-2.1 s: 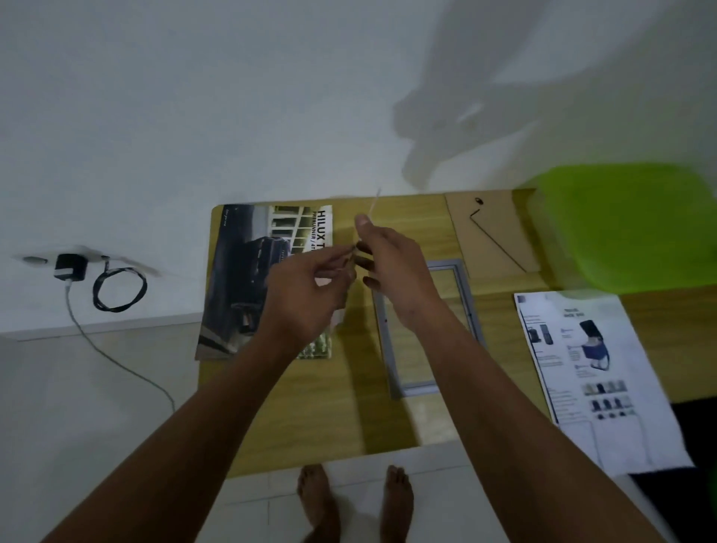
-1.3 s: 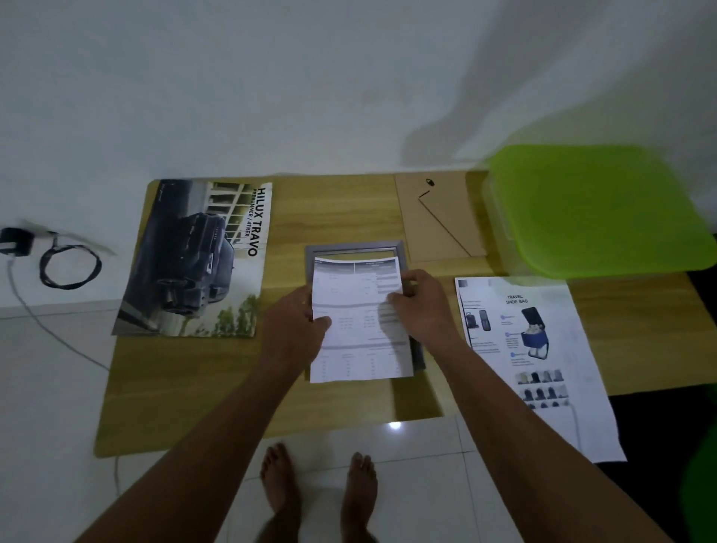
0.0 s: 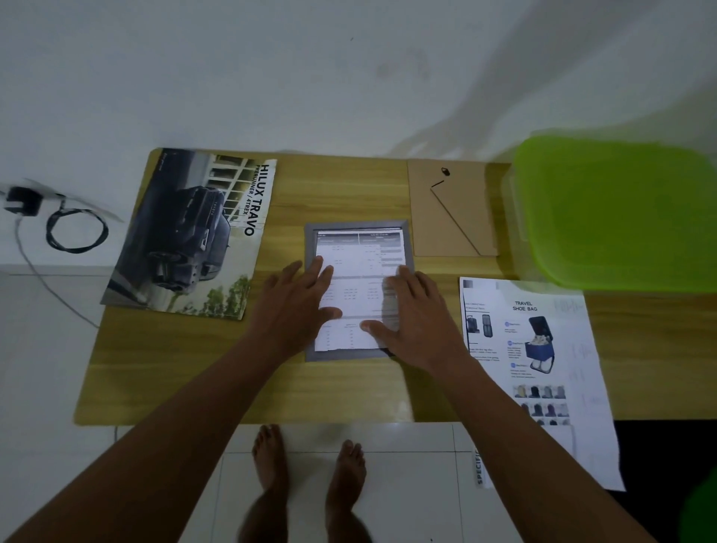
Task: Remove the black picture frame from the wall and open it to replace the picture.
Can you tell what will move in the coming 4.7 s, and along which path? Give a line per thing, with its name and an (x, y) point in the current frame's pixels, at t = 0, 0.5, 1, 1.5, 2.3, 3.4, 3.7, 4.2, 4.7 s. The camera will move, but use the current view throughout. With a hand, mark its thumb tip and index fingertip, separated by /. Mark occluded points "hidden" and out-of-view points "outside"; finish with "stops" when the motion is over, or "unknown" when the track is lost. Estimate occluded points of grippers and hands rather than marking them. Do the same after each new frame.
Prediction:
small brown backing board with stand: (450, 208) (450, 208) (450, 208) (449, 208) (376, 270) (356, 285) stops
left hand: (340, 308)/(328, 261) (337, 317)/(320, 268) (312, 287)/(304, 251) (301, 295)/(305, 259) (298, 293)/(309, 256) (300, 293)/(304, 253) (320, 314)/(305, 254) stops
right hand: (366, 320)/(392, 275) (364, 316)/(389, 271) (380, 275)/(404, 247) (446, 207)/(464, 204) (372, 264)/(402, 258) (344, 295)/(369, 273) (358, 333)/(366, 278) (355, 289)/(367, 276) (350, 291)/(316, 266)

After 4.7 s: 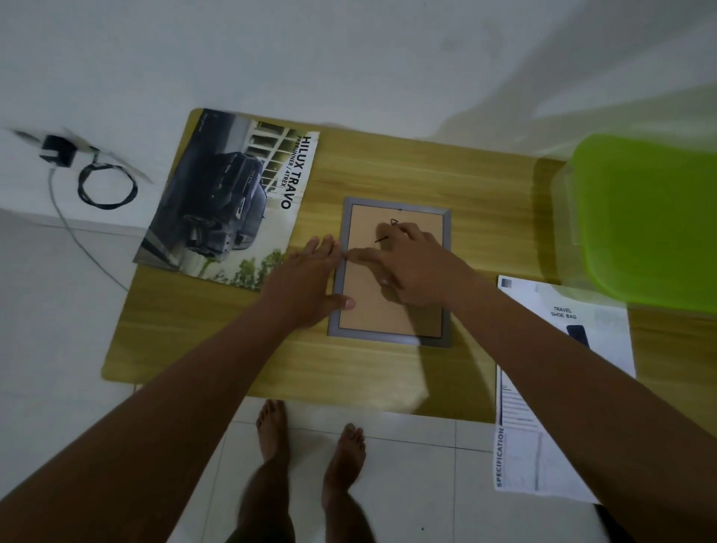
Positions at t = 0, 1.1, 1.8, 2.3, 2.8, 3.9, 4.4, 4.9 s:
right hand: (385, 277)/(352, 247) (380, 278)/(350, 244) (393, 250)/(398, 217) (394, 250)/(399, 228) (421, 274)/(439, 253) (424, 285)/(437, 281) (433, 285)/(437, 275) (429, 290)/(442, 276)

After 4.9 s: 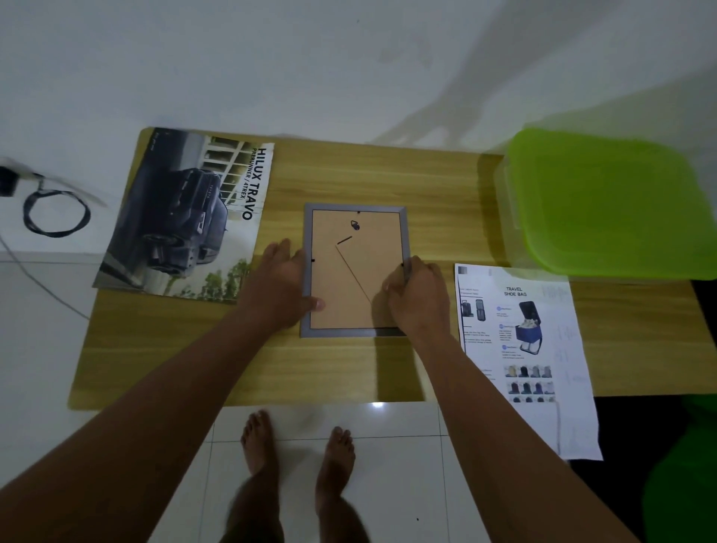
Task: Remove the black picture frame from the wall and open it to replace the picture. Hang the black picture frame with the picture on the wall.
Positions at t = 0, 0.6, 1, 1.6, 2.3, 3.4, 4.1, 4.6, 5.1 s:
truck picture sheet with printed table on back: hidden hidden hidden (416, 194) outside hidden hidden hidden hidden
black picture frame: (356, 269) (364, 247) (375, 231) (418, 198) outside hidden hidden hidden hidden
small brown backing board with stand: (356, 269) (365, 247) (379, 232) hidden hidden hidden hidden hidden hidden
left hand: (324, 303)/(301, 251) (329, 283)/(313, 215) (348, 270)/(343, 199) (470, 271)/(475, 243) unknown
right hand: (393, 284)/(403, 269) (396, 259)/(405, 244) (376, 190)/(386, 190) (483, 211)/(478, 192) unknown

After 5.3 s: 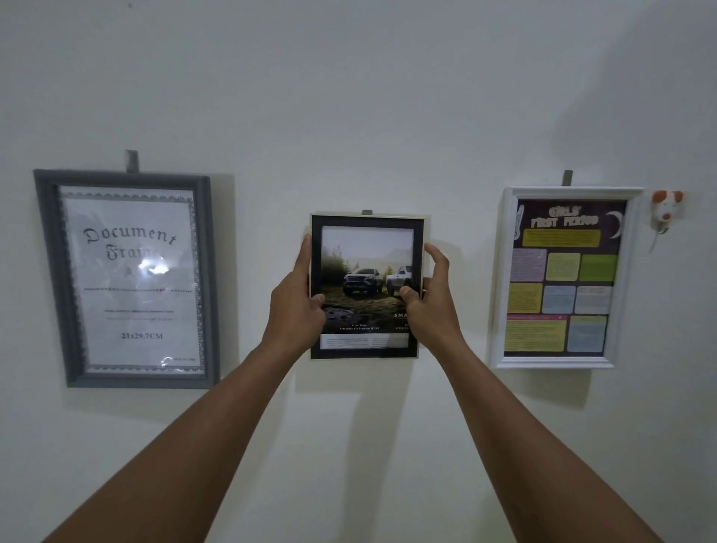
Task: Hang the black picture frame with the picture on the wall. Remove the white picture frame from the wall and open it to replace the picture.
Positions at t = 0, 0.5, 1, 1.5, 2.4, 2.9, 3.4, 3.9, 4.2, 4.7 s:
white picture frame: (563, 277) (563, 277) (563, 277) (563, 277) (563, 277) (563, 277) (563, 277) (558, 276) (580, 268) (543, 384)
colorful Girls' First Period poster with brown ad on back: (565, 277) (565, 277) (565, 277) (565, 277) (565, 277) (565, 277) (565, 277) (561, 276) (584, 268) (551, 389)
left hand: (318, 299)/(305, 231) (320, 298)/(303, 237) (321, 300)/(302, 239) (320, 299)/(301, 244) (325, 291)/(301, 259) (471, 317)/(461, 294) (515, 317)/(489, 278) (521, 307)/(504, 276) (534, 297)/(521, 260) (466, 426)/(453, 362)
right hand: (405, 287)/(424, 240) (404, 286)/(424, 245) (411, 284)/(429, 252) (408, 290)/(428, 259) (420, 289)/(438, 266) (544, 311)/(558, 291) (617, 307)/(651, 273) (615, 308)/(623, 276) (632, 305)/(639, 268) (639, 436)/(644, 362)

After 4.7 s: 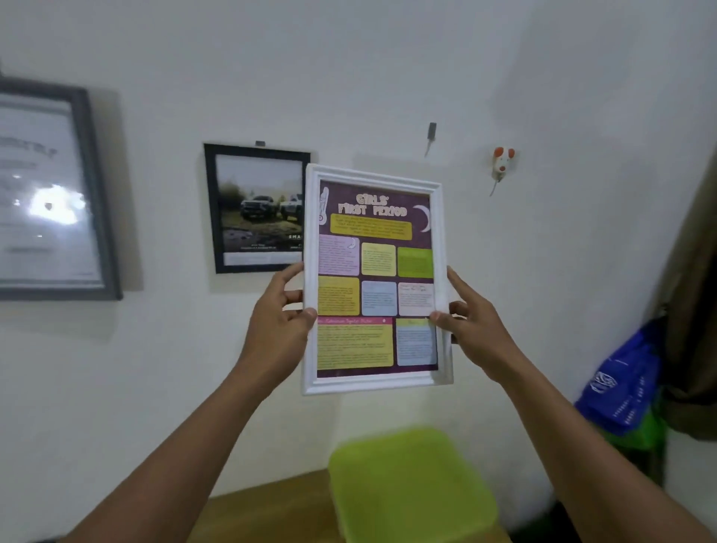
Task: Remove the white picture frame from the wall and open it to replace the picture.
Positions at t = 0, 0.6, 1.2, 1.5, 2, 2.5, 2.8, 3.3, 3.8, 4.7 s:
white picture frame: (376, 280) outside outside outside outside outside outside stops
colorful Girls' First Period poster with brown ad on back: (376, 280) outside outside hidden hidden hidden hidden hidden hidden hidden
left hand: (313, 305)/(307, 261) outside outside outside outside outside outside outside outside outside
right hand: (431, 310)/(443, 264) outside outside outside/(214, 534) outside outside outside outside outside outside/(259, 531)

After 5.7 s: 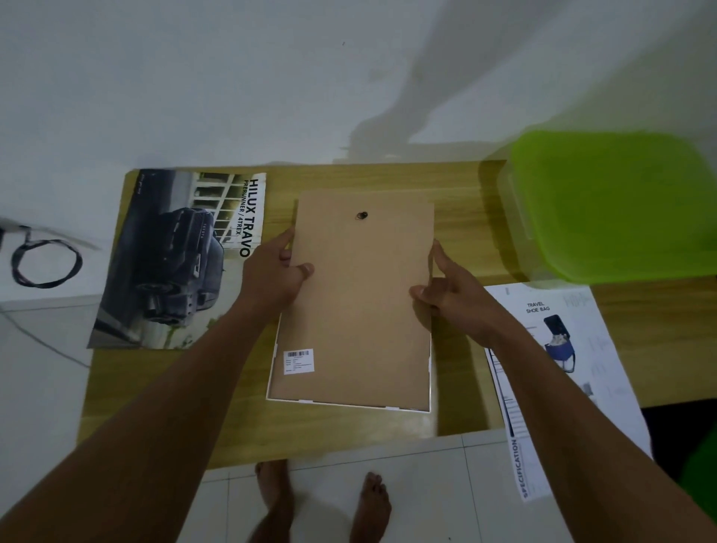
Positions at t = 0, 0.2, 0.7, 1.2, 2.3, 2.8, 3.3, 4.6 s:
large brown backing board with barcode sticker: (357, 294) (361, 293) (363, 286) (423, 245) (587, 221) (599, 216) stops
colorful Girls' First Period poster with brown ad on back: hidden hidden hidden (361, 308) (361, 308) (361, 308) (361, 308) (355, 294)
left hand: (314, 261)/(293, 222) (313, 266)/(300, 234) (310, 261)/(294, 230) (368, 219)/(340, 188) (547, 209)/(523, 190) (356, 316)/(343, 286) (329, 363)/(311, 320) (330, 341)/(301, 297)
right hand: (416, 288)/(425, 241) (419, 283)/(428, 266) (428, 266)/(429, 256) (492, 245)/(509, 201) (653, 229)/(657, 204) (426, 299)/(421, 277) (374, 343)/(401, 288) (396, 286)/(418, 256)

